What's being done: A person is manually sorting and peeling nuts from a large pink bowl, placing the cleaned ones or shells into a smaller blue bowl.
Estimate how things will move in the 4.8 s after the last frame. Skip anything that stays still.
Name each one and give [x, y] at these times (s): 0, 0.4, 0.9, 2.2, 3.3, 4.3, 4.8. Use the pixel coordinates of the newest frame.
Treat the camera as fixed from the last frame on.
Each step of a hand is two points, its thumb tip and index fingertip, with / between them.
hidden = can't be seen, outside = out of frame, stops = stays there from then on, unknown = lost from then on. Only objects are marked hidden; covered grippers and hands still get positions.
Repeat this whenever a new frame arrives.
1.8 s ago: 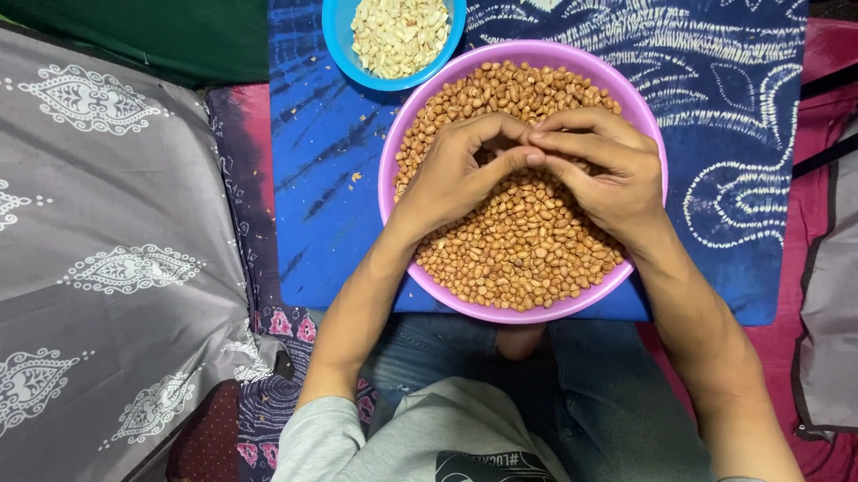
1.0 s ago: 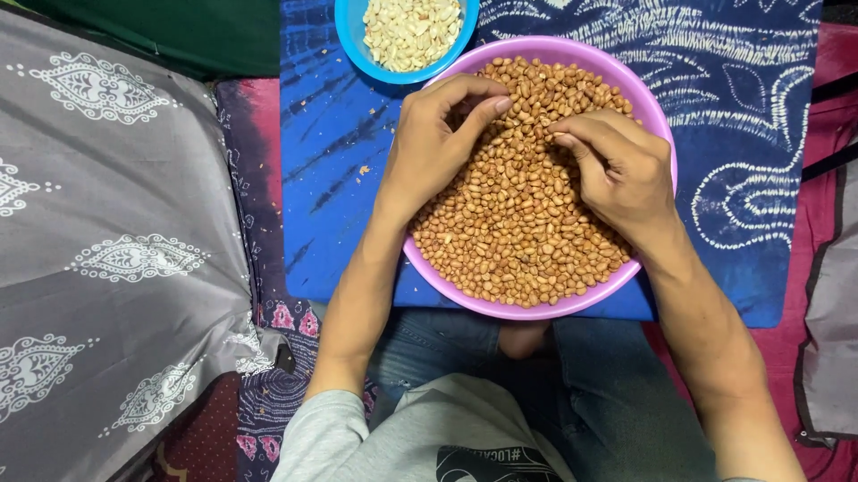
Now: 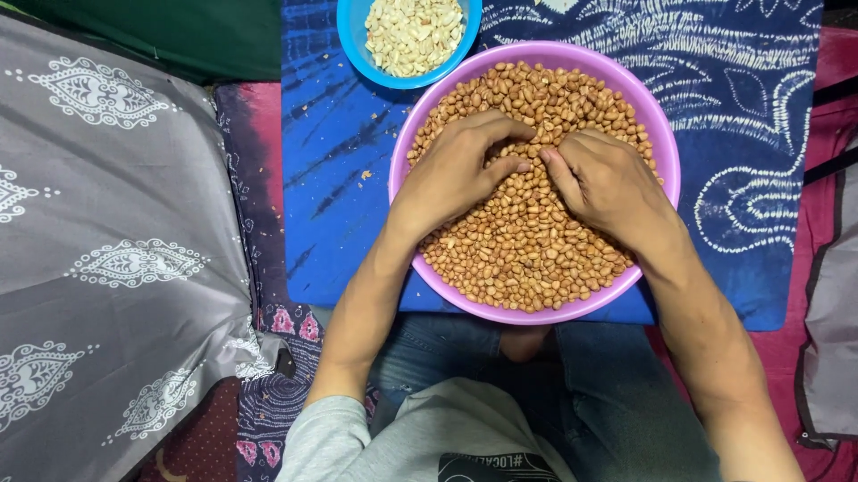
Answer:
left hand: [521, 164]/[529, 139] [520, 167]/[527, 146] [517, 146]/[533, 130] [524, 189]/[524, 138] [520, 162]/[534, 147] [530, 165]/[535, 155] [537, 165]/[539, 155]
right hand: [547, 153]/[574, 178] [552, 152]/[577, 181] [552, 153]/[562, 155] [551, 179]/[531, 117] [561, 161]/[549, 78] [554, 159]/[547, 83] [555, 157]/[553, 76]

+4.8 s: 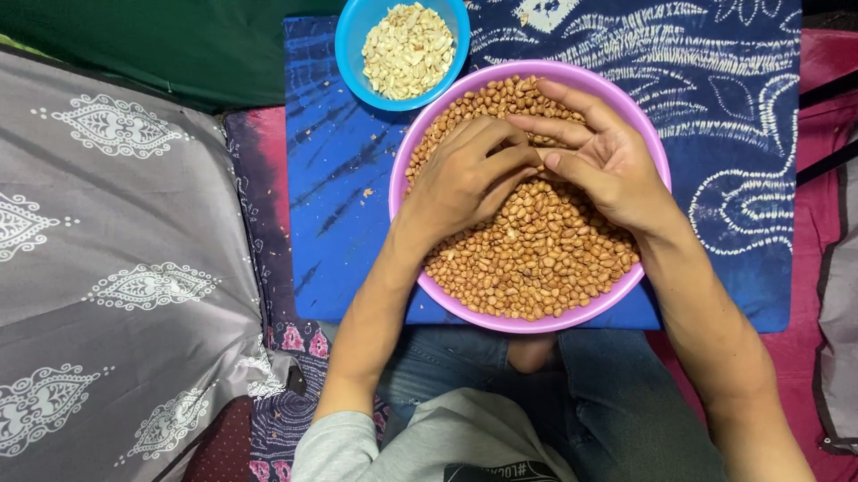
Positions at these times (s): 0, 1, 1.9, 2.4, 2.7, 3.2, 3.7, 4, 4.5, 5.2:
peanut: hidden [520, 153] [529, 156] [534, 161] [533, 160] [530, 157] [539, 157] [541, 156] [541, 156] [540, 165]
left hand: [532, 170]/[534, 160] [522, 157]/[528, 118] [531, 167]/[498, 119] [531, 170]/[514, 132] [535, 171]/[529, 134] [527, 166]/[528, 132] [536, 165]/[516, 138] [538, 163]/[536, 142] [533, 159]/[541, 147] [525, 170]/[537, 167]
right hand: [550, 162]/[543, 86] [521, 173]/[528, 122] [536, 158]/[537, 155] [542, 162]/[545, 164] [542, 160]/[544, 157] [532, 162]/[538, 154] [544, 165]/[553, 163] [541, 163]/[555, 161] [545, 159]/[552, 157] [543, 168]/[563, 157]

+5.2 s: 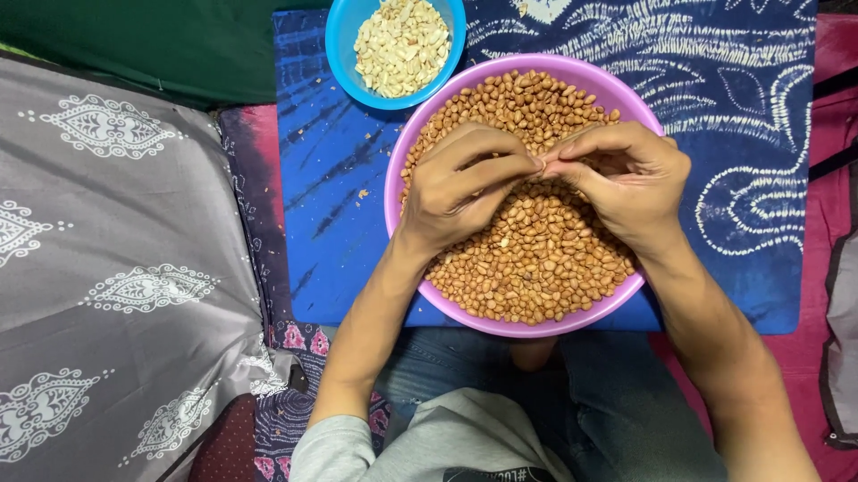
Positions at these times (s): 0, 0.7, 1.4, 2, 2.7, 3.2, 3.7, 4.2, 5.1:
left hand: [526, 170]/[538, 168] [521, 174]/[532, 164] [526, 172]/[531, 160] [525, 164]/[531, 162] [523, 173]/[522, 158] [520, 162]/[528, 156] [517, 166]/[539, 151] [526, 170]/[541, 160] [530, 168]/[537, 160]
right hand: [545, 166]/[567, 154] [538, 169]/[559, 151] [549, 166]/[562, 135] [551, 164]/[557, 147] [542, 178]/[555, 165] [538, 172]/[548, 160] [535, 174]/[550, 157] [555, 157]/[563, 145] [543, 165]/[551, 160]

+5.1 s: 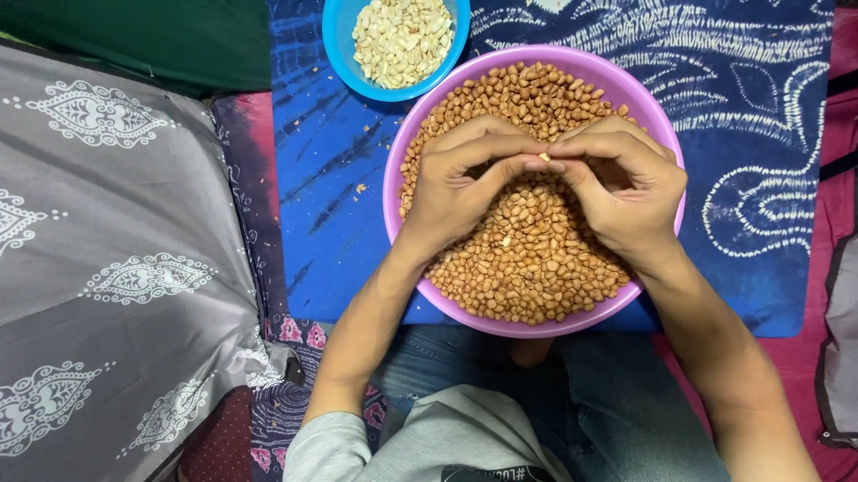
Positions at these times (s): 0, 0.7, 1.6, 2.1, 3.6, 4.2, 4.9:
left hand: [537, 161]/[544, 153] [533, 158]/[540, 156] [532, 159]/[541, 163] [525, 147]/[532, 139] [533, 157]/[538, 137] [530, 165]/[535, 151] [527, 171]/[535, 160]
right hand: [550, 158]/[559, 153] [543, 162]/[553, 161] [538, 162]/[550, 153] [542, 152]/[552, 151] [539, 157]/[559, 137] [543, 161]/[563, 138] [538, 162]/[559, 129]

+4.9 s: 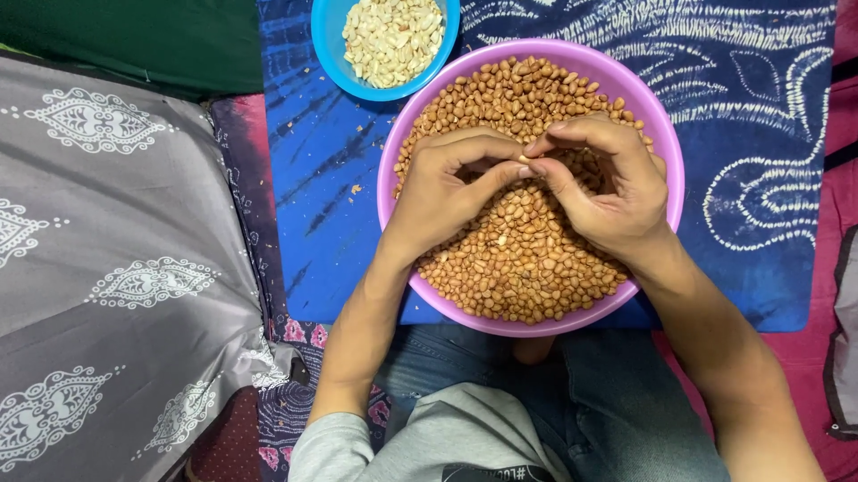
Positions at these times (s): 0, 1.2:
right hand: [532, 160]/[553, 126] [544, 149]/[538, 150]

